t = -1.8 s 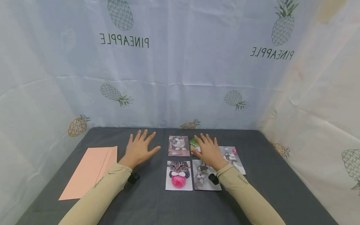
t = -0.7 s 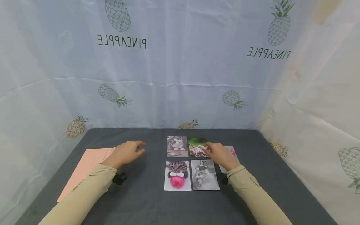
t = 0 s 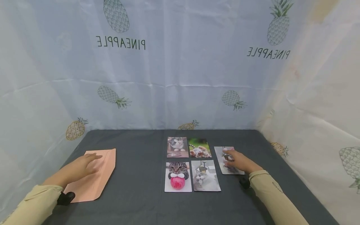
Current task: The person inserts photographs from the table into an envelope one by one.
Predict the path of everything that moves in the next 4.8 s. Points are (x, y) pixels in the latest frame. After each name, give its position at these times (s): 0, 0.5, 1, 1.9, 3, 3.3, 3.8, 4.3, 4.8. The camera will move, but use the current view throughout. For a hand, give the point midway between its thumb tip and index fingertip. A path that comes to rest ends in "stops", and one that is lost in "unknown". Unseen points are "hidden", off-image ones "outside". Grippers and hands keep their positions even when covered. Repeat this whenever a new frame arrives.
peach paper envelope: (92, 175) (92, 175) (93, 175) (125, 171) (147, 168) stops
left hand: (97, 166) (93, 176) (94, 176) (126, 173) (148, 169) stops
right hand: (225, 159) (225, 164) (226, 165) (226, 165) (226, 165) (226, 165) (225, 164) (231, 149) (234, 154)

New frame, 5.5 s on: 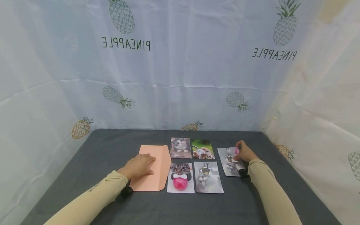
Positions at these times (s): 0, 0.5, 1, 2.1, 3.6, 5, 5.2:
grey cat photo with pink corner: (232, 161) (234, 155) (212, 150) (174, 162) (169, 163) (166, 164) (165, 164)
right hand: (237, 154) (241, 143) (222, 137) (179, 148) (173, 150) (172, 161) (170, 161)

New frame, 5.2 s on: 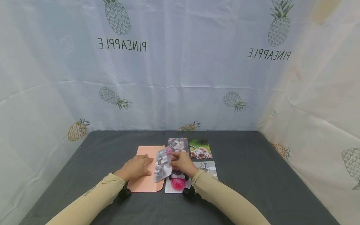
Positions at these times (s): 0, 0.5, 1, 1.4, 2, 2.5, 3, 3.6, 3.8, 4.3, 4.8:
right hand: (168, 161) (164, 162) (162, 164) (160, 166) (157, 165) (156, 165) (155, 165) (155, 166) (155, 166) (156, 161) (185, 146)

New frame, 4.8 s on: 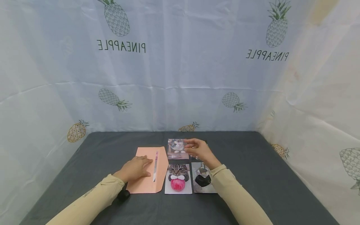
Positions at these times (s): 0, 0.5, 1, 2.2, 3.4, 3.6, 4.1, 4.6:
grey and white cat photo: (203, 177) (203, 177) (203, 177) (206, 178) (193, 162) (186, 161) (174, 163) (168, 163)
right hand: (184, 147) (212, 158) (214, 168) (213, 170) (202, 150) (195, 150) (182, 151) (175, 151)

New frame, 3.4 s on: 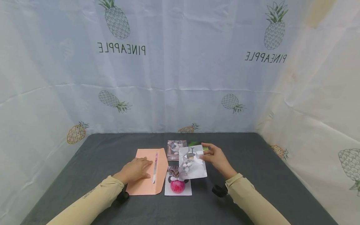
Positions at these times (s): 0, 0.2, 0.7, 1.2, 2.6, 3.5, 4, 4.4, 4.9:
grey and white cat photo: (192, 162) (186, 162) (175, 163) (168, 164) (163, 166) (163, 167) (160, 168) stops
right hand: (201, 151) (195, 151) (181, 152) (174, 153) (168, 155) (170, 165) (164, 167) (163, 168) (160, 170)

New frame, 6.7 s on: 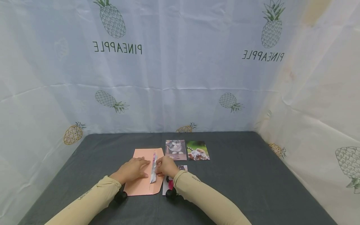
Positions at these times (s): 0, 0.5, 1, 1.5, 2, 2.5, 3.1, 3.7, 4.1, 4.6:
tabby cat with pink rose photo: (170, 182) (170, 182) (170, 182) (170, 182) (170, 182) (170, 182) (170, 182) (175, 181) (176, 181) (180, 180)
right hand: (154, 170) (154, 171) (154, 171) (154, 171) (164, 162) (186, 165) (187, 172) (185, 174) (185, 173) (187, 170)

